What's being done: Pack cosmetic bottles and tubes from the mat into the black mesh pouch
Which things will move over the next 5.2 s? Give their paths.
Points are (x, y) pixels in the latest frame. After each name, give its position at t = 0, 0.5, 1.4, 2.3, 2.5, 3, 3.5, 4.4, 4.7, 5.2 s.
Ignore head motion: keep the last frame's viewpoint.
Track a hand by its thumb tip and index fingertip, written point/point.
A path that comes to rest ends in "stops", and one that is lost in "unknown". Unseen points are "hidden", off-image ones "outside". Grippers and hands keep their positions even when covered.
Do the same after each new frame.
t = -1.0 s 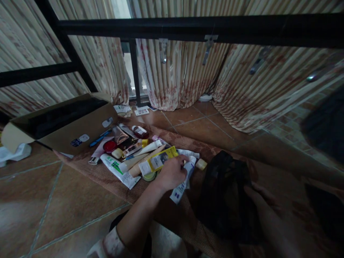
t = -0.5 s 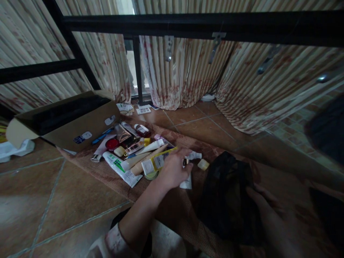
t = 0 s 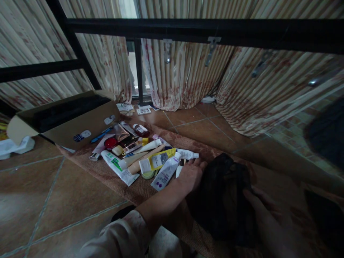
small round cream-gold jar: (198, 165) (196, 165) (200, 165) (198, 163) (198, 159) (198, 160) (196, 163) (184, 180) (179, 176) (179, 176)
left hand: (202, 172)/(206, 167) (195, 174)/(199, 160) (205, 174)/(207, 158) (206, 167)/(203, 157) (206, 170)/(202, 158) (204, 163)/(203, 164) (202, 164)/(200, 167) (185, 190)/(196, 181) (173, 184)/(187, 180) (175, 184)/(187, 177)
right hand: (243, 189)/(243, 188) (241, 188)/(242, 186) (240, 186)/(240, 183) (239, 187)/(239, 185) (238, 186)/(238, 183) (239, 187)/(240, 184) (238, 186)/(238, 184) (238, 186)/(238, 183) stops

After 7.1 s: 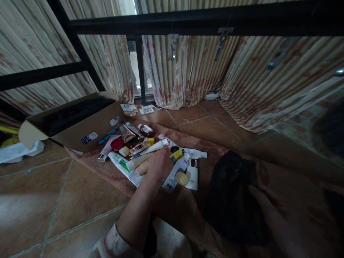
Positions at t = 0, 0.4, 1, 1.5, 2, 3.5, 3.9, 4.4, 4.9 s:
small round cream-gold jar: (182, 178) (182, 178) (182, 178) (182, 178) (182, 178) (182, 178) (184, 180) (186, 183) (189, 187)
yellow tube with white cap: (174, 156) (177, 154) (192, 160) (186, 150) (182, 149) (176, 161) (173, 169) stops
left hand: (167, 159)/(170, 156) (171, 150)/(171, 154) (193, 149)/(188, 154) (186, 145)/(191, 147) (197, 156)/(193, 152) (172, 155)/(174, 145) (194, 163)/(195, 154) (180, 187)/(190, 180) (185, 193)/(194, 185)
right hand: (247, 185)/(245, 185) (248, 185)/(247, 183) (248, 184)/(245, 181) (248, 184)/(246, 182) (252, 191)/(247, 186) (246, 185)/(245, 183) stops

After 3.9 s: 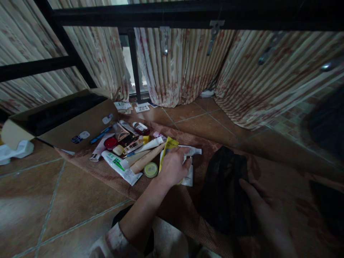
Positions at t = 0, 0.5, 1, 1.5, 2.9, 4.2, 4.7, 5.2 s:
black mesh pouch: (225, 191) (225, 190) (226, 190) (225, 189) (225, 191) (222, 185) (224, 190) (223, 189)
small round cream-gold jar: (179, 178) (180, 180) (184, 184) (185, 195) (183, 198) stops
white jar with yellow lid: (146, 139) (146, 139) (146, 139) (146, 139) (146, 139) (146, 139) (146, 139) (158, 146)
left hand: (188, 160)/(190, 151) (175, 184)/(184, 177) (180, 189)/(188, 181) (180, 202)/(190, 197) (191, 190)/(193, 187) (121, 136)/(125, 136) (152, 135)/(152, 133) unknown

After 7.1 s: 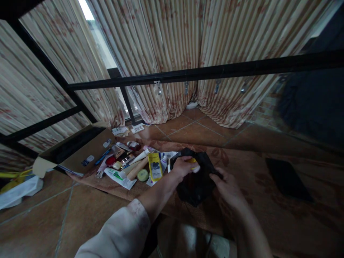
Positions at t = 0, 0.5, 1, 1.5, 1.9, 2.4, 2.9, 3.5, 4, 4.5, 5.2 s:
black mesh pouch: (196, 177) (195, 177) (198, 171) (197, 176) (197, 176) (197, 176) (198, 176) (198, 169) (197, 180) stops
small round cream-gold jar: (168, 191) (168, 191) (168, 191) (169, 191) (172, 191) (174, 180) (181, 181) (205, 170) (195, 171) (199, 175) (199, 177)
left hand: (199, 164)/(193, 158) (197, 168)/(198, 159) (200, 193)/(207, 181) (167, 199)/(169, 186) (173, 197)/(172, 184) (173, 179)/(174, 172) (187, 190)/(182, 173) (205, 177)/(203, 164) (195, 178)/(193, 167) (197, 179)/(196, 170) (201, 174)/(201, 160)
right hand: (211, 174)/(207, 171) (211, 173)/(207, 172) (209, 172)/(207, 171) stops

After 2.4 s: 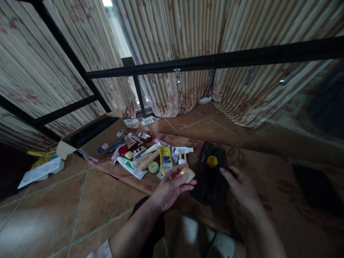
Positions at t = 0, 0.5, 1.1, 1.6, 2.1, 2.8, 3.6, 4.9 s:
black mesh pouch: (211, 174) (212, 174) (213, 167) (212, 177) (211, 177) (208, 176) stops
small round cream-gold jar: (187, 175) (196, 177) (223, 169) (208, 169) (212, 174) stops
white jar with yellow lid: (212, 162) (212, 162) (212, 162) (212, 162) (212, 162) (206, 164) (196, 166) (148, 171)
left hand: (188, 175)/(188, 168) (203, 188)/(198, 169) (224, 176)/(222, 163) (209, 175)/(207, 164) (210, 178)/(209, 168) (214, 173)/(215, 158) (196, 169)/(195, 157) (151, 177)/(144, 165)

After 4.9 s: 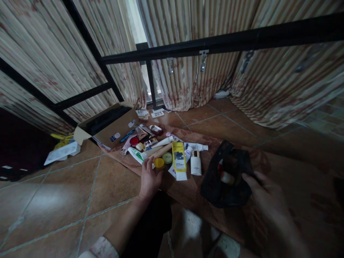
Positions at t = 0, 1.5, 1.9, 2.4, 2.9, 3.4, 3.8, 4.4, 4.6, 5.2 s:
black mesh pouch: (227, 176) (225, 165) (225, 165) (222, 164) (220, 164) (221, 164) (218, 166) (218, 166) (218, 166) (221, 168)
white bottle with gold cap: (196, 163) (203, 157) (201, 155) (200, 156) (200, 158) (199, 153) (203, 158) (210, 161) (213, 164) (234, 181)
left hand: (161, 170)/(155, 157) (205, 166)/(203, 150) (206, 152)/(206, 152) (204, 150)/(202, 151) (204, 151)/(202, 150) (200, 145)/(201, 147) (207, 150)/(210, 150) (216, 164)/(218, 155) (215, 160)/(219, 154) (220, 173)/(221, 150)
right hand: (243, 173)/(241, 173) (240, 169)/(238, 171) (240, 168)/(238, 170) (241, 165)/(244, 165) (240, 165)/(242, 165) (241, 165)/(242, 165) (257, 163)/(257, 163) (219, 163)/(221, 153) (222, 163)/(223, 158) (238, 173)/(240, 167)

